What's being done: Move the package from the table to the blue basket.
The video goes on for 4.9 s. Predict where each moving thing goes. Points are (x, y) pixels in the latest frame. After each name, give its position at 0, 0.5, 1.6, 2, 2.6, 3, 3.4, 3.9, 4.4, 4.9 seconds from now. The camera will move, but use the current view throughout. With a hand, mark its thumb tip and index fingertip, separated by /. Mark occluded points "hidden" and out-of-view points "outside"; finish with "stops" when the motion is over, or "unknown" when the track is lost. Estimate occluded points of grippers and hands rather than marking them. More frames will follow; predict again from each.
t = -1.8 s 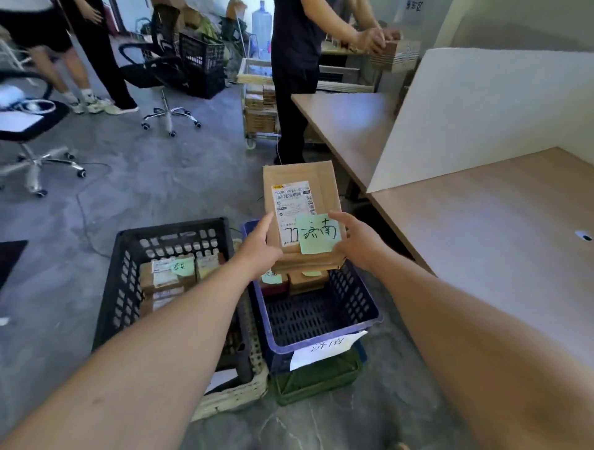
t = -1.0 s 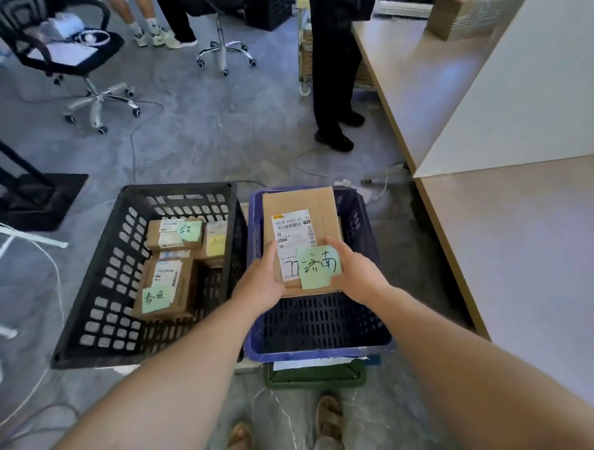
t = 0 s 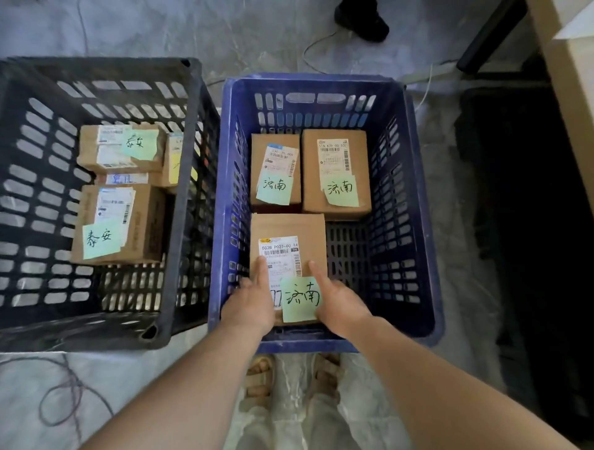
cardboard box with green note and label marked 77: (289, 266) (277, 260) (276, 273) stops
left hand: (263, 305)/(258, 250) (257, 282)/(263, 243) (451, 342)/(435, 215) outside unknown
right hand: (325, 304)/(312, 256) (311, 288)/(299, 250) (518, 375)/outside unknown

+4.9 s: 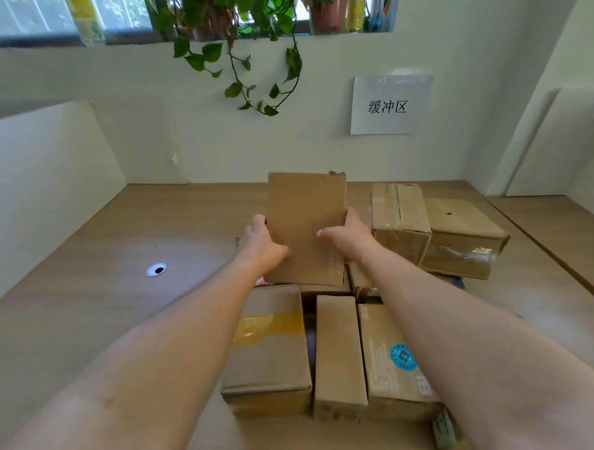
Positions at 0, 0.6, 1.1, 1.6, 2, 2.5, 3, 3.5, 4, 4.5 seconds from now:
cardboard box with black letters and green note: (305, 228) (207, 308) (22, 419) outside outside outside outside outside outside outside
left hand: (288, 249)/(266, 223) (136, 271)/(119, 295) outside outside unknown
right hand: (317, 230)/(344, 208) (214, 240)/(247, 252) (14, 416)/(61, 322) outside outside outside outside outside outside outside

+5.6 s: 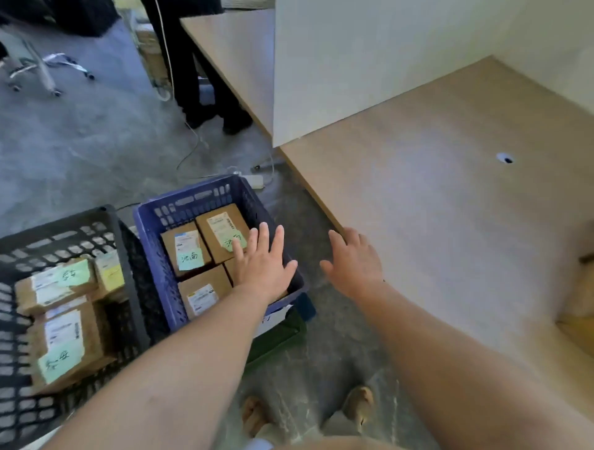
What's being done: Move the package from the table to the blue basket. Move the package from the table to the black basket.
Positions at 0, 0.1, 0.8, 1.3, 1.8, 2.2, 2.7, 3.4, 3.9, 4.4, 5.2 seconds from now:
left hand: (295, 254)/(279, 220) (322, 253)/(306, 216) outside outside outside outside outside outside outside outside outside
right hand: (322, 256)/(332, 226) (349, 259)/(362, 229) outside outside outside outside outside outside outside outside outside

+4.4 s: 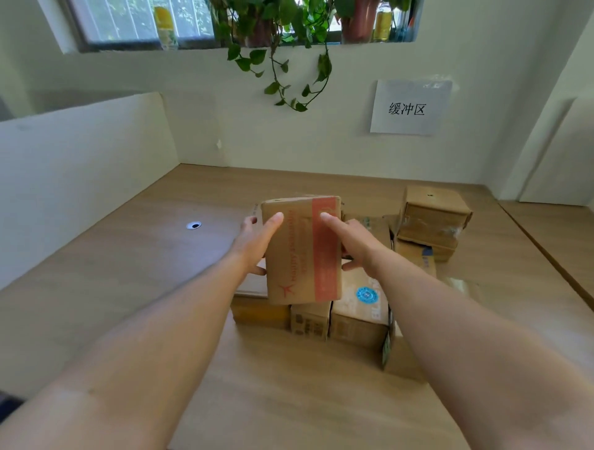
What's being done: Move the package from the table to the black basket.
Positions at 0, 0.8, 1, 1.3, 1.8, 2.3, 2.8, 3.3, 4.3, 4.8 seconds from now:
red-striped cardboard box with pink note: (302, 250) (147, 292) (21, 339) outside outside outside hidden hidden outside hidden
left hand: (281, 213)/(263, 219) (95, 296)/(69, 247) outside outside outside outside unknown
right hand: (319, 212)/(331, 227) (177, 279)/(200, 224) (62, 330)/(75, 262) outside outside outside outside outside outside outside

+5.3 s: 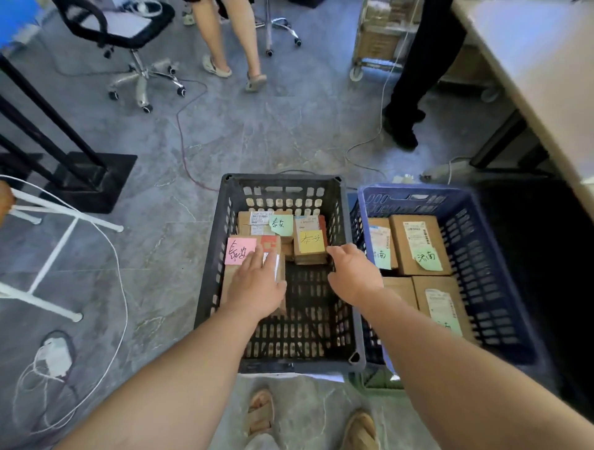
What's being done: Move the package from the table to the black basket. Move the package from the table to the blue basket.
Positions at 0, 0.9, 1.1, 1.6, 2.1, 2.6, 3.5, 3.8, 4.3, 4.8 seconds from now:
left hand: (284, 275)/(272, 238) (558, 273)/(545, 177) outside outside unknown
right hand: (334, 268)/(330, 244) (585, 283)/outside outside outside unknown

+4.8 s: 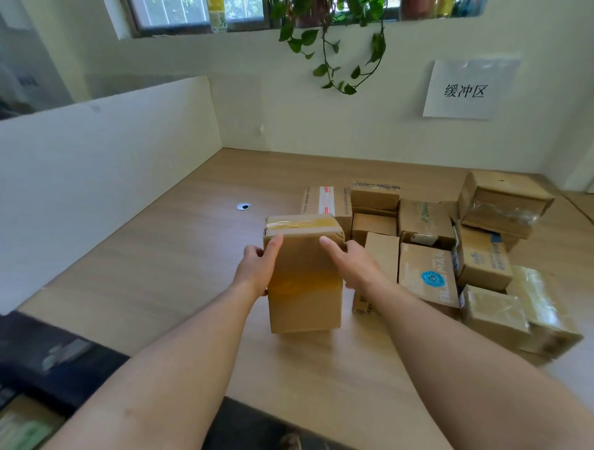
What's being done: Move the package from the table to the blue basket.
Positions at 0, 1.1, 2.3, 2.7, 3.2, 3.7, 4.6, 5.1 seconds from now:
cardboard box with yellow tape: (303, 274) (53, 368) outside outside outside outside outside outside
left hand: (277, 234)/(266, 251) outside outside outside outside outside outside outside
right hand: (320, 235)/(336, 246) (80, 328)/(110, 302) outside outside outside outside outside outside

